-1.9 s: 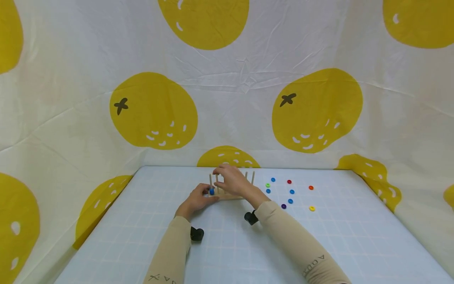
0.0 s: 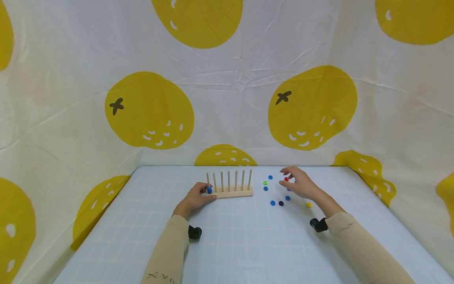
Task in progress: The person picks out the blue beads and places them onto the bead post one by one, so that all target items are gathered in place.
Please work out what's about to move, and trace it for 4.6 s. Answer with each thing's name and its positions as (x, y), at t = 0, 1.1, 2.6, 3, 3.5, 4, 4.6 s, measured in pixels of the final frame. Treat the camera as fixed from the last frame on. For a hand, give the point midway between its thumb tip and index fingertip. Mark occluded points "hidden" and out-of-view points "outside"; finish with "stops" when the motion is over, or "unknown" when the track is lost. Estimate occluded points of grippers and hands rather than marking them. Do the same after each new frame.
blue bead: (289, 189) (289, 189) (287, 189) (285, 185) (281, 182) (276, 180) (265, 180)
right hand: (280, 178) (291, 192) (289, 193) (285, 189) (281, 185) (276, 184) (265, 184)

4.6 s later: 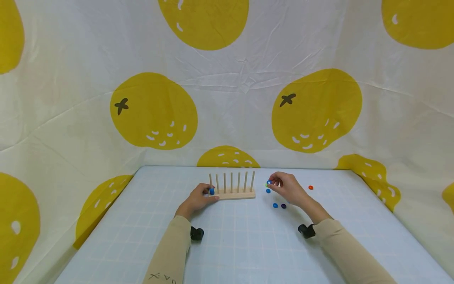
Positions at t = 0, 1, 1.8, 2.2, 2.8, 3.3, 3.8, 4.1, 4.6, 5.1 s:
blue bead: (268, 182) (254, 181) (239, 175) (226, 173) (212, 172) (209, 174) (210, 176) (210, 176) (210, 177) (212, 188)
right hand: (268, 186) (253, 184) (238, 178) (224, 176) (210, 174) (208, 176) (209, 179) (209, 179) (209, 180) (214, 178)

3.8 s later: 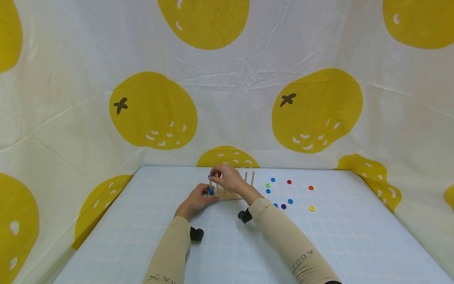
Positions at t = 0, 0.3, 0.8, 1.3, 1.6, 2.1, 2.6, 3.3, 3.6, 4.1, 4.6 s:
blue bead: (209, 176) (210, 176) (210, 178) (212, 189) stops
blue bead: (290, 201) (290, 201) (290, 201) (290, 201) (290, 201) (290, 201) (290, 201) (290, 201) (291, 200) (290, 201) (284, 192)
right hand: (208, 179) (208, 180) (208, 181) (214, 179) (223, 177) (256, 176) (281, 189) (292, 201) (291, 203) (291, 204) (285, 196)

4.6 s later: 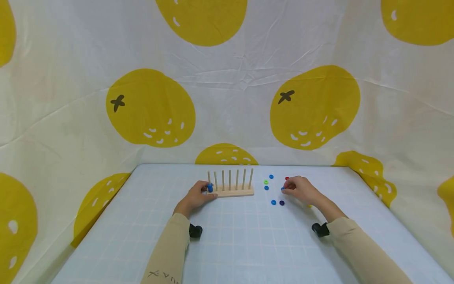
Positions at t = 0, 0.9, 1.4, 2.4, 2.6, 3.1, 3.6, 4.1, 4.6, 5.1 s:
blue bead: (282, 189) (268, 177) (257, 176) (227, 172) (222, 171) (212, 169) (209, 170) (208, 172) (208, 174) (210, 184)
right hand: (283, 193) (267, 182) (256, 180) (225, 177) (220, 174) (210, 171) (206, 172) (206, 175) stops

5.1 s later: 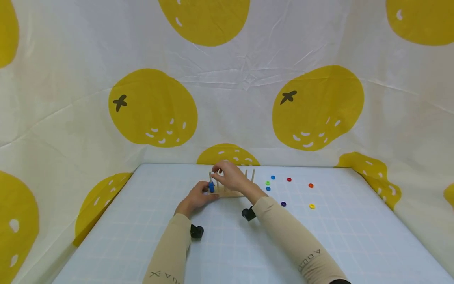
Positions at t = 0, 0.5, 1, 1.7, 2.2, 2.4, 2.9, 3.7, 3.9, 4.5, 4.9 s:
blue bead: (272, 177) (272, 177) (272, 177) (272, 177) (272, 177) (273, 179) (274, 180) (276, 178) (275, 177) (272, 175) (263, 175)
right hand: (211, 176) (229, 171) (259, 170) (276, 175) (273, 180) (273, 181) (274, 184) (275, 181) (275, 180) (271, 179) (261, 178)

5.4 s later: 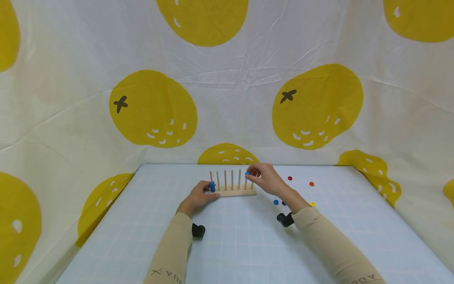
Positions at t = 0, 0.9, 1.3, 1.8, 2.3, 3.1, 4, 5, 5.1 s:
blue bead: (247, 174) (220, 169) (212, 169) (211, 171) (211, 173) (212, 181) stops
right hand: (245, 177) (217, 173) (210, 172) (208, 173) (209, 175) (220, 171) (268, 177) (271, 190) (270, 190)

